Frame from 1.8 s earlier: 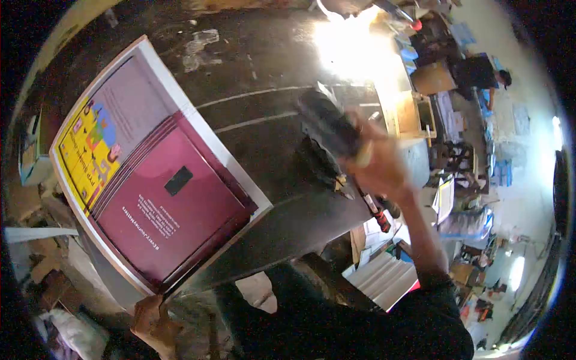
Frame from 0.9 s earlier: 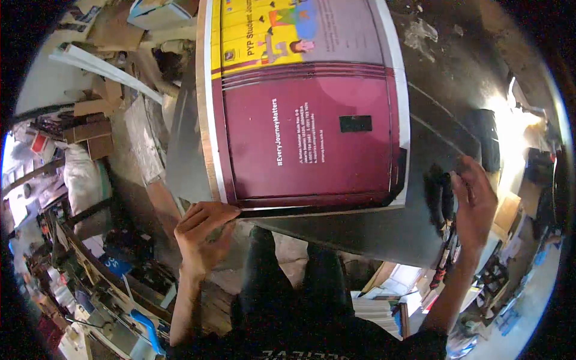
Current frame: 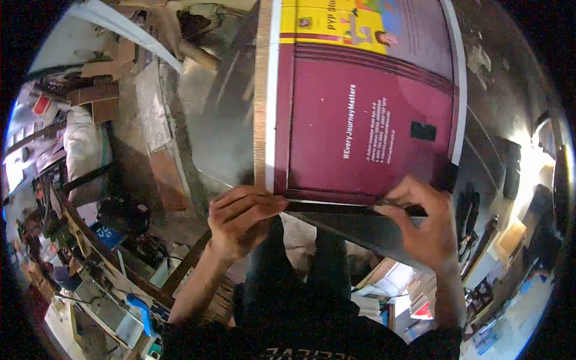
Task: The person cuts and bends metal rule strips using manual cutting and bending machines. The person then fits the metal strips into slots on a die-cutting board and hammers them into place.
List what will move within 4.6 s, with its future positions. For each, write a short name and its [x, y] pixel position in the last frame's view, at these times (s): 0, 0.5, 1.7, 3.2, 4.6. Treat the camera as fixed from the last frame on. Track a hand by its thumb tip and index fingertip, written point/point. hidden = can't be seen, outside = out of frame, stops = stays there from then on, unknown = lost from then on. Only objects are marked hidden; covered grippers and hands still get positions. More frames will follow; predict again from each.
short steel rule strip: [342, 209] [301, 207] [443, 337] [66, 284] [78, 282]
chrome machine lever: hidden hidden hidden [69, 295] [76, 305]
left hand: [268, 213]/[278, 204] [273, 208]/[280, 205] [282, 285]/[292, 268] [82, 282]/[86, 281] [97, 281]/[102, 287]
right hand: [386, 207]/[393, 203] [342, 198]/[344, 193] [451, 222]/[450, 212] [44, 236]/[45, 235] [62, 309]/[62, 306]

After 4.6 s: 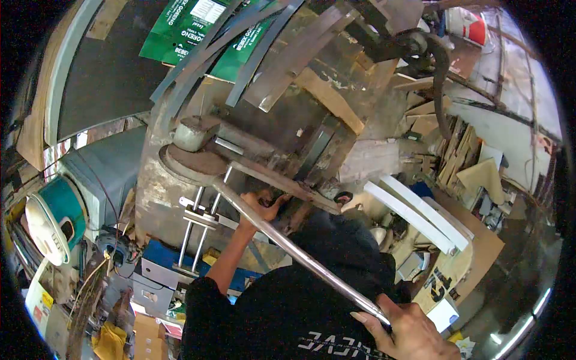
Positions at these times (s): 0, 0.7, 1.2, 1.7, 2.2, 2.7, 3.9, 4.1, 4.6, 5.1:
short steel rule strip: [309, 160] [310, 161] [316, 167] [305, 198] [318, 199] [240, 221] [501, 100] [420, 9] [350, 6] outside
chrome machine lever: [301, 255] [302, 218] [319, 243] [329, 253] [329, 253] [329, 253] [329, 253] [329, 253] hidden hidden
dark iron cutter lever: [440, 85] [440, 85] [440, 85] [440, 85] [440, 85] [440, 85] [440, 85] [440, 85] [445, 59] [446, 50]
left hand: [284, 200]/[268, 205] [280, 202]/[275, 192] [252, 211]/[250, 207] [274, 227]/[274, 229] [274, 225]/[276, 228] [230, 242]/[235, 252] [464, 88]/[457, 84] [376, 15]/[370, 22] [308, 28]/[292, 33] [340, 13]/[326, 16]
right hand: [371, 317]/[371, 308] [352, 262]/[366, 256] [369, 252]/[365, 258] [321, 140]/[327, 135] [322, 137]/[328, 131] [303, 122]/[307, 104] [490, 92]/[483, 93] [467, 81]/[469, 63] [485, 93]/[488, 100] [494, 76]/[498, 81]

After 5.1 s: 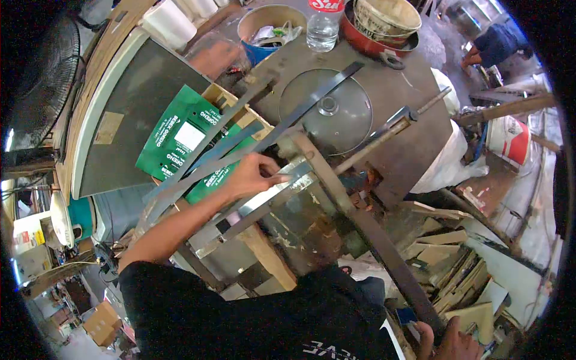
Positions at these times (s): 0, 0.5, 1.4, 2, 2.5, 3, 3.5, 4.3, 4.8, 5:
short steel rule strip: [279, 184] [273, 180] [277, 174] [272, 178] [270, 176] [277, 179] [280, 174] [289, 167] [287, 184] [254, 183]
dark iron cutter lever: [392, 261] [390, 261] [389, 266] [389, 262] [393, 262] [389, 264] [387, 266] [384, 268] [368, 264] [358, 264]
left hand: [288, 180]/[275, 179] [294, 173]/[280, 179] [297, 177]/[280, 181] [298, 179]/[281, 180] [282, 187]/[287, 179] [280, 189]/[280, 176] [275, 188]/[299, 176] [279, 184]/[298, 172] [276, 189]/[294, 175] [255, 182]/[263, 154]
right hand: [430, 324]/[451, 318] [419, 327]/[435, 309] [419, 320]/[429, 310] [416, 317]/[426, 303] [415, 319]/[424, 311] [416, 319]/[422, 306] [413, 319]/[422, 311] [407, 307]/[418, 293] [382, 288]/[389, 277] [384, 283]/[384, 283]

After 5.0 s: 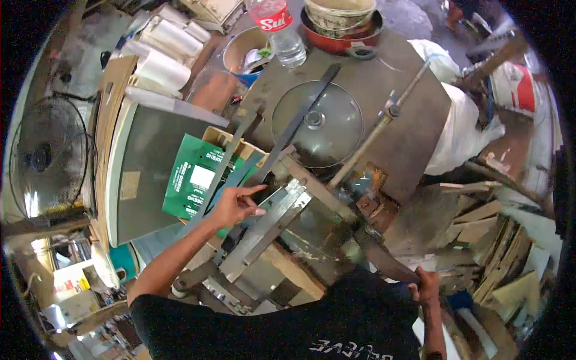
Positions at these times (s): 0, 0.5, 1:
short steel rule strip: [250, 211] [431, 337] outside
dark iron cutter lever: [385, 263] [470, 340] hidden
left hand: [260, 207]/[262, 182] [414, 332]/[421, 329] outside
right hand: [410, 279]/[413, 278] [437, 345]/[457, 336] outside

